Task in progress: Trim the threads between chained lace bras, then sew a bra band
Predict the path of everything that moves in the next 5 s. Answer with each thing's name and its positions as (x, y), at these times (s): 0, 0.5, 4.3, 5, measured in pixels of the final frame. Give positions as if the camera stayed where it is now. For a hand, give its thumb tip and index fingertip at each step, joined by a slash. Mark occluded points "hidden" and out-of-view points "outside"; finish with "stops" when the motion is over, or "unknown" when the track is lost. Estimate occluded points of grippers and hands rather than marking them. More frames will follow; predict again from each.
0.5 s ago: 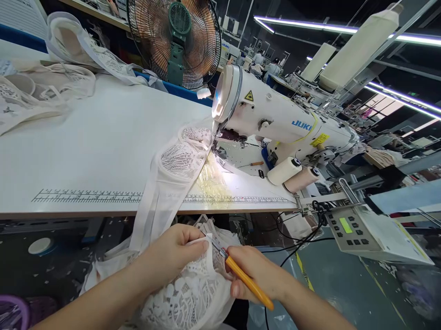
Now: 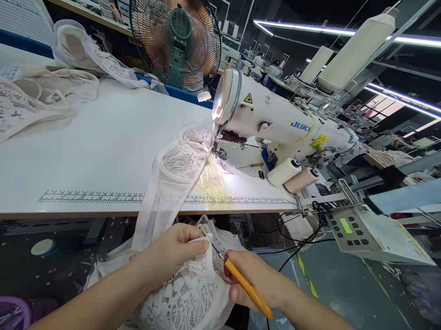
red and orange handled scissors: (233, 268) (232, 264) (175, 241) (165, 220)
white lace bra piece with pink padding: (187, 289) (188, 291) (197, 160) (197, 160)
white lace bra piece: (179, 167) (179, 167) hidden (153, 298)
right hand: (223, 303)/(234, 281) (218, 276)/(234, 276) (192, 248)/(189, 244) (180, 233)/(187, 224)

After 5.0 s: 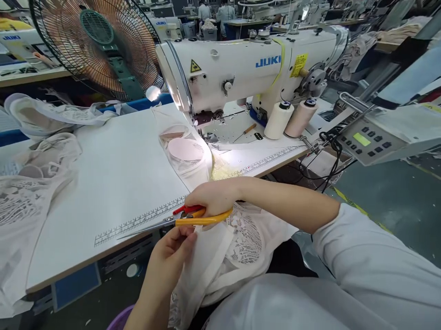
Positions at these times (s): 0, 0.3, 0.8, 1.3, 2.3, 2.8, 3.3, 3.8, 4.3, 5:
red and orange handled scissors: (182, 219) (180, 220) (181, 221) (228, 242) (219, 238) (204, 234) (242, 200) (226, 240) (248, 244) (233, 217)
white lace bra piece: (196, 275) (199, 272) (201, 269) (185, 279) (186, 285) (198, 284) (204, 278) (206, 286) (201, 291) (226, 283)
left hand: (196, 234)/(192, 240) (200, 230)/(196, 231) (201, 229)/(198, 227) (181, 234)/(181, 243) (181, 240)/(182, 253) (203, 245)/(207, 256) (196, 254)/(201, 258) (188, 271)/(201, 262) (163, 272)/(165, 281) (214, 239)/(208, 211)
right hand: (201, 223)/(201, 214) (196, 225)/(201, 215) (196, 223)/(200, 215) (225, 268)/(239, 254) (211, 258)/(227, 248) (207, 256)/(203, 240) (246, 214)/(246, 210) (239, 247)/(240, 240) (255, 254)/(257, 248) (218, 244)/(220, 227)

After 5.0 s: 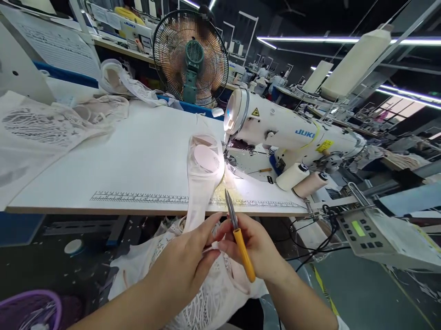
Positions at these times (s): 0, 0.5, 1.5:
red and orange handled scissors: (238, 235) (235, 239) (226, 239)
white lace bra piece: (210, 293) (200, 286) (198, 285)
left hand: (211, 247)/(221, 218) (213, 239)/(213, 254) (213, 239)/(214, 252)
right hand: (217, 251)/(222, 238) (218, 241)/(226, 236) (217, 240)/(219, 237)

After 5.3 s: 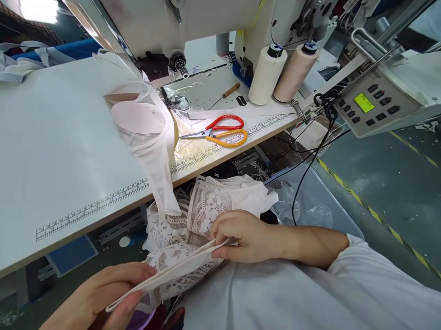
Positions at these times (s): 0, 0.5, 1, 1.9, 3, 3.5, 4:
white lace bra piece: (178, 273) (180, 273) (176, 273) (182, 283) (149, 283) (178, 250) hidden
right hand: (212, 258)/(223, 252) (216, 257)/(206, 252) (217, 253)/(208, 253) (228, 257)/(217, 263) (236, 226)/(226, 226) (239, 214)/(236, 212) (225, 147)/(217, 144)

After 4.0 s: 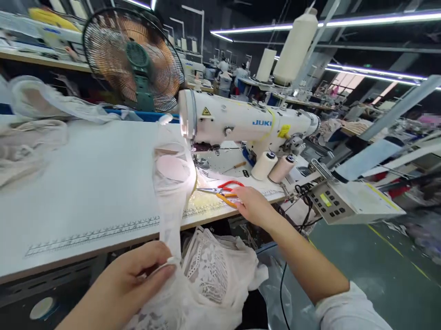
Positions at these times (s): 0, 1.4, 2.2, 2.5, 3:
red and orange handled scissors: (223, 192) (226, 262) (229, 267) (228, 268) (230, 271)
right hand: (236, 205)/(230, 201) (229, 285)/(220, 278) (225, 303)/(227, 280) (225, 303)/(228, 282) (222, 301)/(233, 283)

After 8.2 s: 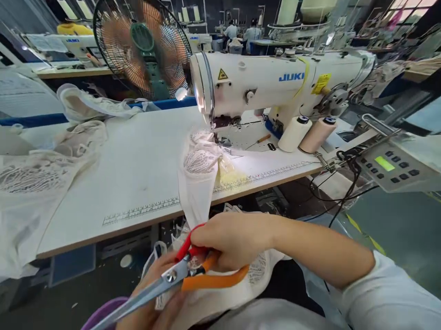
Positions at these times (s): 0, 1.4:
red and orange handled scissors: (183, 270) (184, 231)
white lace bra piece with pink padding: (210, 298) (207, 275)
left hand: (181, 287)/(185, 265) (207, 237)/(205, 234)
right hand: (212, 259)/(211, 255) (208, 231)/(209, 224)

